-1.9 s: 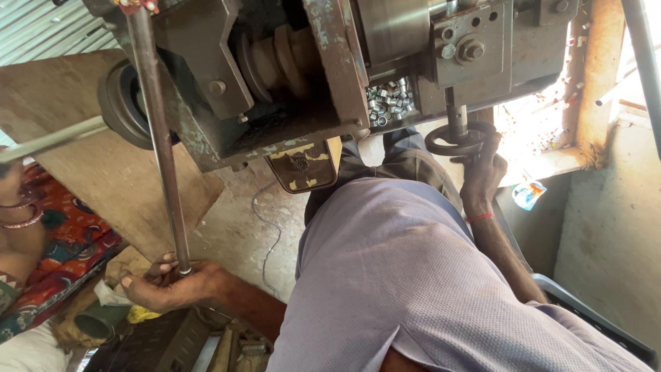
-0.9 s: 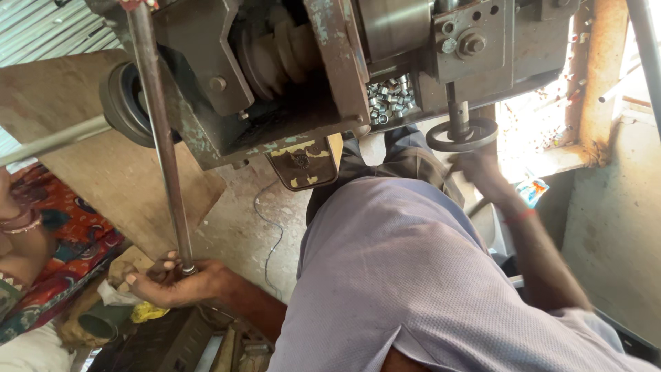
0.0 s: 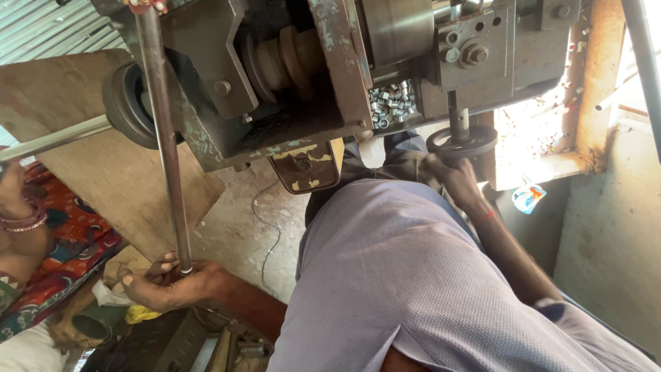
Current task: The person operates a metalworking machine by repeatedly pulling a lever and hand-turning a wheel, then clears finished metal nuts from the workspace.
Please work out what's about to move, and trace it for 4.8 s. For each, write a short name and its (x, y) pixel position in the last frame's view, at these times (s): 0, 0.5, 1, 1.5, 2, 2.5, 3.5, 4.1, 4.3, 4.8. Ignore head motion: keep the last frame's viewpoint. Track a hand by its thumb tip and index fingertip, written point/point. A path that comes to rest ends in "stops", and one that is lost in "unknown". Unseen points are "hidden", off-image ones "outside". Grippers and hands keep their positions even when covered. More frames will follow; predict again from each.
left hand: (149, 282)/(130, 268) (156, 274)/(133, 272) (169, 261)/(139, 274) (172, 264)/(142, 283) (133, 287)/(131, 263) (130, 285)/(135, 267) (142, 290)/(124, 272) (153, 272)/(125, 274) (132, 287)/(133, 266) (151, 269)/(126, 271)
right hand: (435, 157)/(432, 161) (512, 136)/(476, 158) (437, 147)/(437, 146) (448, 141)/(453, 134) (460, 142)/(456, 135) (506, 138)/(476, 133) (444, 163)/(439, 164) (461, 148)/(454, 143) (443, 149)/(446, 140) (506, 136)/(468, 144)

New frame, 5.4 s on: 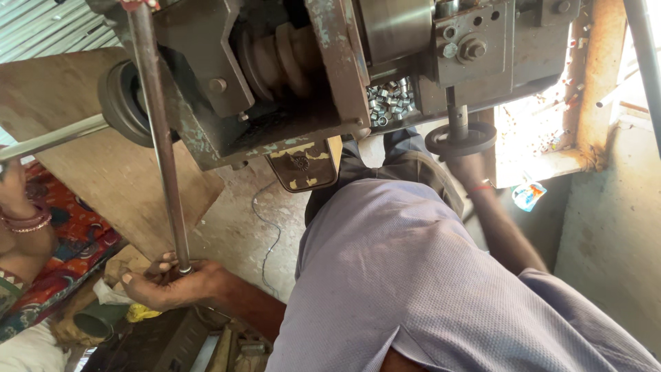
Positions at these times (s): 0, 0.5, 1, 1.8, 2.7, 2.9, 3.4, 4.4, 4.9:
long steel lever: (161, 138) (172, 141) (163, 141) (165, 142) (174, 141) (164, 141) (165, 142) (165, 142) (172, 143)
left hand: (138, 287)/(129, 268) (177, 262)/(146, 283) (159, 264)/(133, 272) (158, 259)/(130, 272) (178, 265)/(150, 287) (137, 296)/(123, 275) (138, 288)/(131, 269) (157, 271)/(131, 274) (180, 264)/(150, 284)
right hand: (445, 142)/(445, 140) (442, 143)/(450, 134) (465, 138)/(462, 132) (517, 134)/(480, 155) (444, 141)/(448, 130) (431, 149)/(438, 148) (438, 147)/(433, 154) (426, 147)/(435, 150) (450, 141)/(448, 133)

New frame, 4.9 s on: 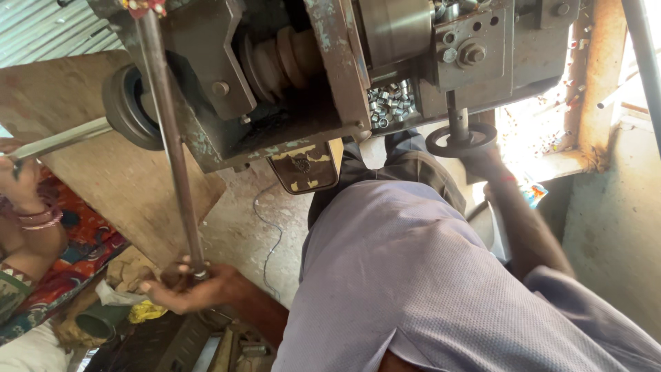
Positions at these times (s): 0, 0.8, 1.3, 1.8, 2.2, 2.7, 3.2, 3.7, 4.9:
left hand: (182, 265)/(153, 285) (156, 275)/(135, 272) (129, 281)/(130, 269) (132, 280)/(138, 268) (141, 289)/(137, 267) (133, 278)/(138, 270) (131, 276)/(130, 267) (130, 277)/(133, 268) (129, 283)/(132, 267)
right hand: (451, 143)/(449, 135) (453, 148)/(440, 158) (511, 140)/(473, 154) (436, 149)/(436, 143) (441, 159)/(444, 157) (459, 154)/(457, 138) (496, 141)/(470, 140) (485, 145)/(473, 139) (467, 146)/(464, 131)

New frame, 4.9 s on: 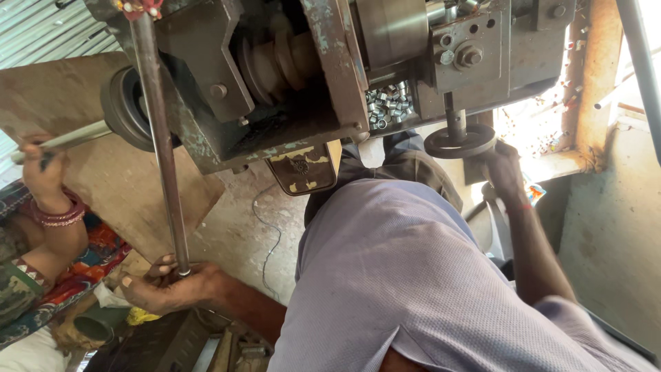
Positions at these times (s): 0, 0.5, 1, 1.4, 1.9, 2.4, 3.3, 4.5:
long steel lever: (163, 145) (161, 146) (159, 143) (161, 143) (170, 145) (162, 144) (165, 145) (202, 127)
dark metal handwheel: (460, 141) (460, 141) (460, 141) (459, 140) (461, 140) (460, 141) (459, 141) (451, 127)
left hand: (128, 285)/(130, 270) (131, 282)/(131, 270) (128, 281)/(129, 268) (153, 276)/(137, 272) (177, 263)/(147, 285) (135, 285)/(128, 271) (161, 259)/(135, 276) (237, 236)/(245, 225)
right hand: (465, 147)/(462, 131) (500, 141)/(469, 141) (514, 143)/(481, 165) (469, 143)/(467, 140) (451, 145)/(452, 132) (450, 148)/(451, 146) (428, 146)/(434, 148) (473, 141)/(486, 134)

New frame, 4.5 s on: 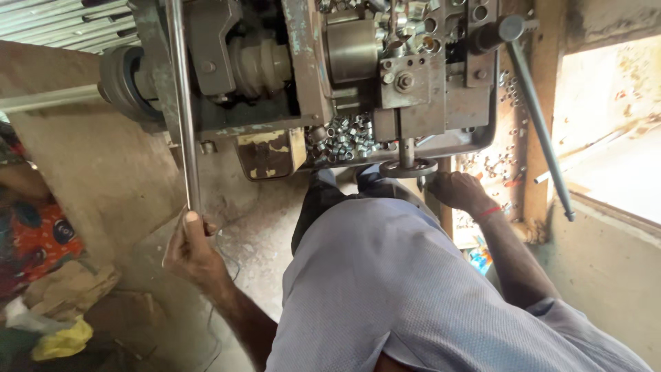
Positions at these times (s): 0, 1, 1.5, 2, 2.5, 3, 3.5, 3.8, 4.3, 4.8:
long steel lever: (185, 109) (212, 112) (211, 116) (207, 108) (200, 98) (198, 95) (196, 97) (197, 99) (198, 102) (201, 104)
bunch of shiny metal nuts: (410, 29) (417, 2) (421, 5) (409, 11) (402, 16) (396, 16) (391, 19) (391, 21) (392, 19) (387, 27)
left hand: (190, 215)/(201, 210) (229, 198)/(215, 179) (230, 198)/(217, 180) (229, 197)/(214, 181) (224, 197)/(213, 184) (223, 198)/(219, 188) (222, 200)/(235, 204) (222, 200)/(234, 201) (223, 201)/(220, 191) (224, 203)/(213, 189)
right hand: (427, 184)/(439, 181) (438, 60)/outside (426, 40)/outside (414, 27)/outside (411, 35)/outside (402, 36)/outside (390, 38)/(388, 2) (388, 23)/outside (410, 16)/outside (398, 17)/(392, 10)

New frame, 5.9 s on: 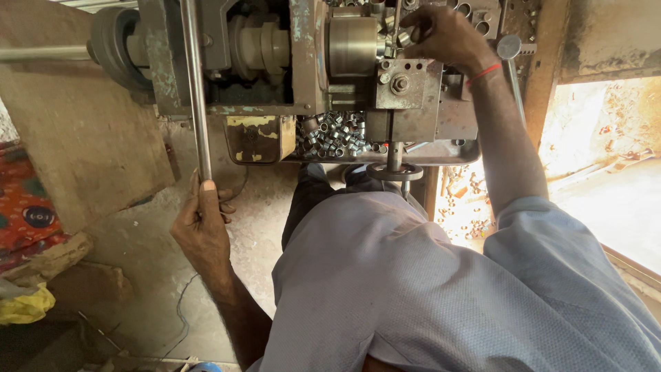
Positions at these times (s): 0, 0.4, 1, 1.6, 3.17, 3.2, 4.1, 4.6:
long steel lever: (196, 83) (197, 84) (197, 83) (197, 83) (186, 71) (186, 70) (176, 67) (178, 68)
left hand: (208, 182)/(213, 179) (209, 185)/(202, 174) (210, 184)/(203, 172) (209, 185)/(202, 173) (203, 184)/(198, 171) (202, 185)/(198, 171) (197, 184)/(208, 187) (197, 183)/(195, 171)
right hand: (403, 53)/(405, 25) (398, 13)/(414, 1) (402, 17)/(398, 21) (394, 37)/(384, 31) outside outside (422, 53)/(443, 33) (424, 53)/(438, 36)

